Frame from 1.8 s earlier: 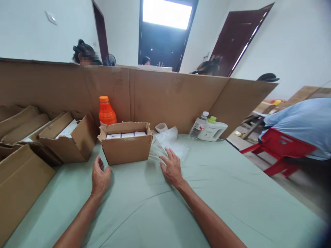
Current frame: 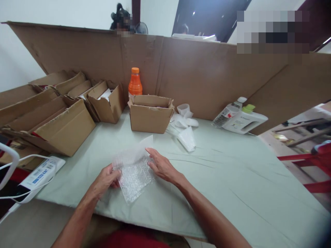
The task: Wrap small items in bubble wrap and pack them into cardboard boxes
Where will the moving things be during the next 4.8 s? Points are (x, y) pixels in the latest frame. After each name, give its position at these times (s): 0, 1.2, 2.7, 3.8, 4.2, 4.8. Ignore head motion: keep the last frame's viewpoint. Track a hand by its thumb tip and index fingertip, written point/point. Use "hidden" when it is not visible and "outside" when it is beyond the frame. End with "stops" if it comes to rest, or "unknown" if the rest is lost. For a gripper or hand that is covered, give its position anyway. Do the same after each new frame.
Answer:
left hand: (123, 172)/(123, 169) (114, 178)/(115, 175) (109, 172)/(112, 161) (126, 148)/(131, 143) (115, 174)/(130, 166) (120, 180)/(125, 173)
right hand: (151, 165)/(145, 151) (153, 175)/(150, 159) (151, 168)/(149, 153) (137, 199)/(132, 182) (140, 188)/(134, 180) (142, 178)/(140, 165)

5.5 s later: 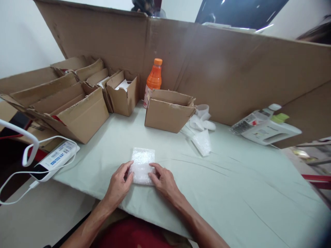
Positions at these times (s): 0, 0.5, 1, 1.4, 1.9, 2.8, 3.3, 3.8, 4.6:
bubble wrap sheet: (142, 166) (141, 163) (144, 169) (144, 168) (142, 167) (143, 169) (140, 172) (141, 173) (142, 175)
left hand: (132, 172)/(134, 162) (131, 175)/(133, 164) (135, 179)/(138, 174) (137, 168)/(137, 165) (136, 167)/(136, 167) (137, 168)/(138, 166) (133, 158)/(137, 159) (134, 162)/(137, 166) (138, 169)/(139, 165)
right hand: (151, 174)/(149, 165) (146, 180)/(141, 172) (147, 178)/(145, 174) (148, 169)/(148, 165) (147, 168)/(147, 166) (151, 166)/(150, 165) (149, 172)/(147, 170) stops

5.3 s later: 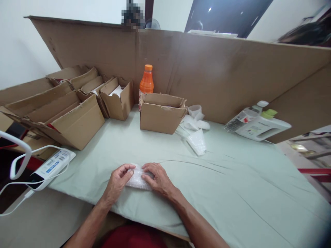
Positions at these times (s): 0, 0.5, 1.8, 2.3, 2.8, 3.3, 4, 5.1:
bubble wrap sheet: (138, 178) (137, 180) (141, 180) (144, 185) (161, 154) (175, 151) (167, 123) (150, 134)
cardboard box of purple-edged white packs: (162, 114) (162, 114) (162, 114) (162, 114) (162, 114) (163, 116) (150, 137) (150, 143)
left hand: (134, 171)/(134, 168) (133, 173)/(134, 170) (134, 173)/(137, 170) (138, 170)/(141, 164) (145, 117)/(149, 110) (144, 118)/(149, 119) (127, 141)/(133, 139) (132, 124)/(138, 117)
right hand: (143, 176)/(143, 174) (142, 177)/(142, 175) (140, 181)/(141, 163) (147, 180)/(144, 176) (168, 153)/(164, 151) (182, 147)/(179, 148) (172, 124)/(177, 127) (173, 133)/(174, 138)

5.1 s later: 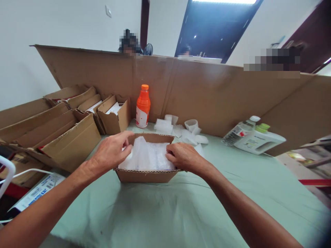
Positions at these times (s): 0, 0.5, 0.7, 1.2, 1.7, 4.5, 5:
bubble wrap sheet: (147, 156) (154, 156) (157, 157) (161, 156) outside stops
cardboard box of purple-edged white packs: (148, 163) (149, 161) (149, 162) (147, 162) (149, 159) (70, 131) (77, 144)
left hand: (128, 145)/(134, 137) (136, 151)/(127, 157) (136, 143)/(135, 146) (131, 155)/(136, 156) (116, 160)/(119, 147) (97, 180)/(82, 169) unknown
right hand: (171, 153)/(172, 159) (177, 151)/(176, 154) (175, 151)/(175, 154) (174, 151)/(180, 154) (172, 175)/(175, 169) unknown

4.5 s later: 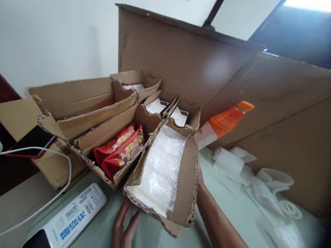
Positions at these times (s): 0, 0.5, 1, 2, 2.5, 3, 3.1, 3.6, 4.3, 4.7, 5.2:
cardboard box of purple-edged white packs: (164, 176) outside hidden hidden hidden hidden hidden hidden hidden hidden hidden
cardboard box with white carton: (183, 117) (183, 117) (183, 117) (183, 117) (183, 117) (184, 135) (186, 137) outside (274, 246) (281, 235) (281, 235)
long bubble wrap strip: (274, 217) (274, 217) (274, 217) (274, 217) (274, 217) (274, 217) (274, 217) (274, 217) (274, 217) (279, 241) outside

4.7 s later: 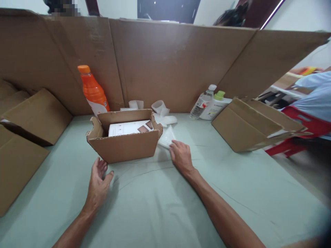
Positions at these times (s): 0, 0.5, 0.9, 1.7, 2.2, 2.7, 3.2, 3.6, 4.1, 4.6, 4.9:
long bubble wrap strip: (167, 138) (172, 174) (160, 188) (163, 182) (162, 187) (162, 188) (159, 190) (157, 205) (155, 202) (152, 210) (156, 211)
left hand: (112, 169)/(100, 157) (138, 219)/(135, 194) (141, 229)/(142, 201) (149, 224)/(159, 210) (148, 220)/(155, 218) (153, 221)/(156, 205) (150, 215)/(154, 200) (147, 217)/(152, 206) (145, 209)/(148, 199) (145, 214)/(138, 187) (146, 217)/(141, 187)
right hand: (171, 151)/(169, 146) (174, 201)/(172, 198) outside/(162, 246) (172, 197)/(172, 186) (171, 218)/(164, 213) (171, 221)/(165, 215) (169, 218)/(164, 209) (169, 226)/(165, 211) (165, 213)/(162, 203) (164, 214)/(162, 209) (163, 221)/(162, 203)

